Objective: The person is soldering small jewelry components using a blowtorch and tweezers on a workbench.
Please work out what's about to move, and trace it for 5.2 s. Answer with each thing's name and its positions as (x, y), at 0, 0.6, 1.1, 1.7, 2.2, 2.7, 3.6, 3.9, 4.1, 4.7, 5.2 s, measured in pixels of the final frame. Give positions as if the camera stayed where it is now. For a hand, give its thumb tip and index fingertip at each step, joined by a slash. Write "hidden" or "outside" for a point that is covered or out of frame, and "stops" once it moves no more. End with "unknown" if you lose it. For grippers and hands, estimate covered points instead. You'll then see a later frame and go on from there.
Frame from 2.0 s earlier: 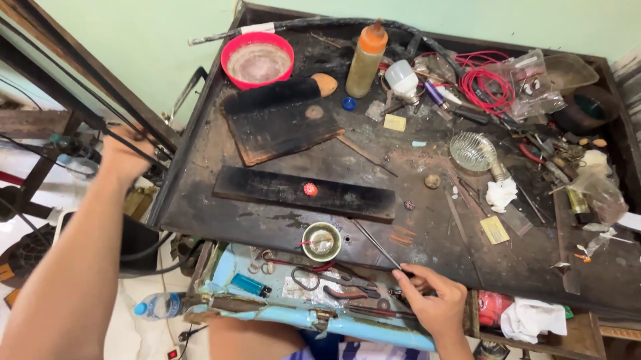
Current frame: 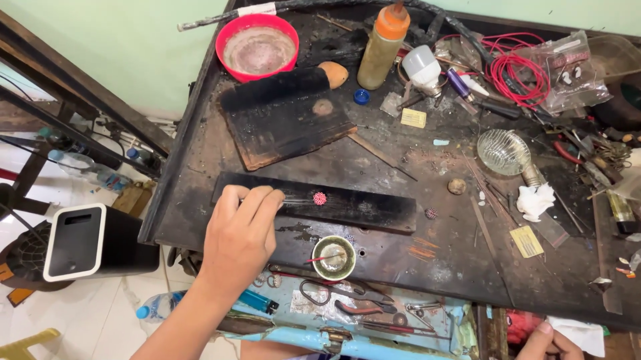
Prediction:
metal tweezers: (283, 200) (290, 199) (326, 214) (337, 220) (352, 216) (352, 208) (336, 223) (335, 223) (324, 229) (316, 254) (293, 252)
small ornate metal jewelry piece: (319, 199) (319, 199) (368, 207) (381, 210) (394, 205) (389, 201) (378, 214) (369, 207) (354, 205) (352, 232) (321, 232)
left hand: (265, 199)/(277, 197) (264, 197)/(286, 194) (314, 216)/(321, 224) (328, 221)/(334, 232) (343, 218)/(348, 229) (340, 210)/(344, 225) (327, 224)/(333, 235) (316, 231)/(320, 235) (304, 236)/(306, 238) (298, 259)/(301, 261) (274, 257)/(276, 261)
right hand: (546, 324)/(548, 333) (546, 322)/(546, 331) (536, 322)/(540, 328) (535, 323)/(543, 327) (540, 323)/(538, 330) (538, 325)/(536, 332) (514, 346)/(521, 341) (523, 335)/(529, 329) (534, 322)/(533, 329) (538, 324)/(539, 329) (538, 321)/(541, 330)

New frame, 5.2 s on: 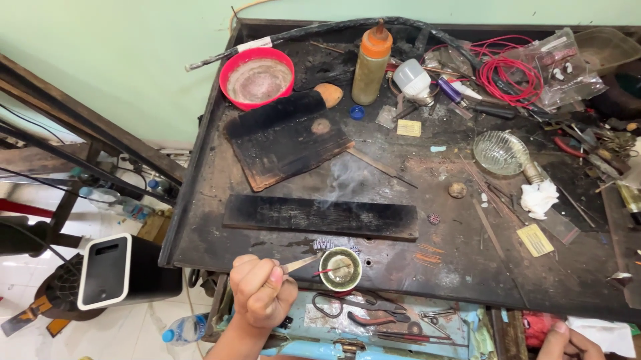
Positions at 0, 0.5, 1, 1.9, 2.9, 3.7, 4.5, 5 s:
metal tweezers: (294, 265) (295, 261) (338, 280) (363, 298) (369, 304) (370, 300) (373, 281) (370, 314)
small ornate metal jewelry piece: (322, 244) (325, 236) (366, 255) (372, 270) (374, 283) (372, 274) (382, 246) (380, 280)
left hand: (277, 271)/(278, 274) (279, 267)/(283, 269) (327, 296)/(324, 291) (358, 308)/(359, 319) (365, 309)/(366, 326) (364, 308)/(365, 331) (363, 295)/(366, 315) (362, 343)/(358, 328)

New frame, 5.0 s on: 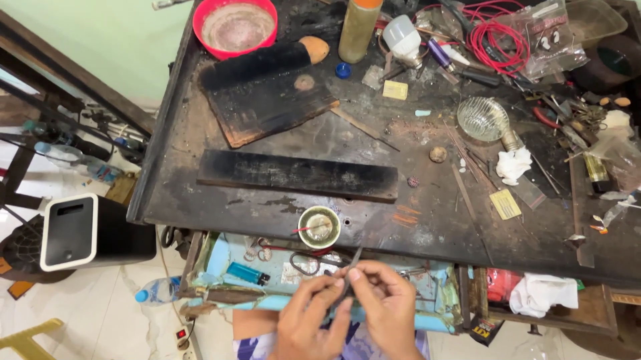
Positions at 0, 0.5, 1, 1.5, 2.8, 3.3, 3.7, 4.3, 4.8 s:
metal tweezers: (351, 270) (369, 254) (362, 247) stops
small ornate metal jewelry piece: (362, 238) (356, 231) (348, 226) (345, 228) (344, 234) stops
left hand: (342, 295)/(339, 281) (290, 240)/(289, 230) (284, 234)/(289, 235) (284, 237)/(288, 241) (297, 236)/(304, 234) stops
right hand: (352, 274)/(349, 274) (373, 260)/(369, 264) (366, 255)/(363, 259) (365, 256)/(362, 262) stops

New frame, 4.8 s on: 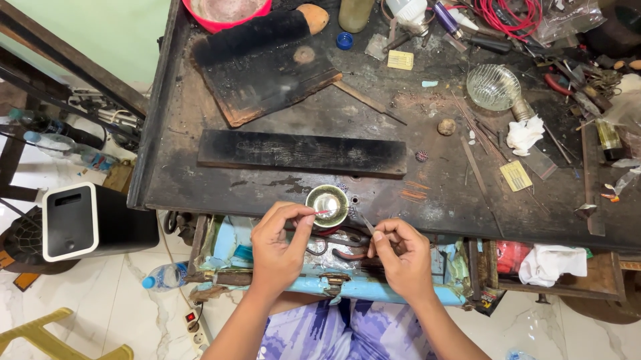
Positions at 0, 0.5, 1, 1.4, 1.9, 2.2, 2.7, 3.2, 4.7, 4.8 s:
thin red-handled brush: (324, 212) (322, 210) (321, 211) (322, 213) (312, 210) (311, 207) (313, 209) (316, 211) stops
left hand: (309, 217)/(314, 214) (307, 215)/(312, 214) (309, 217)/(314, 217) (308, 217)/(314, 217) (299, 216)/(302, 219) (299, 215)/(303, 214) (300, 215)/(303, 216) (302, 217)/(305, 219) stops

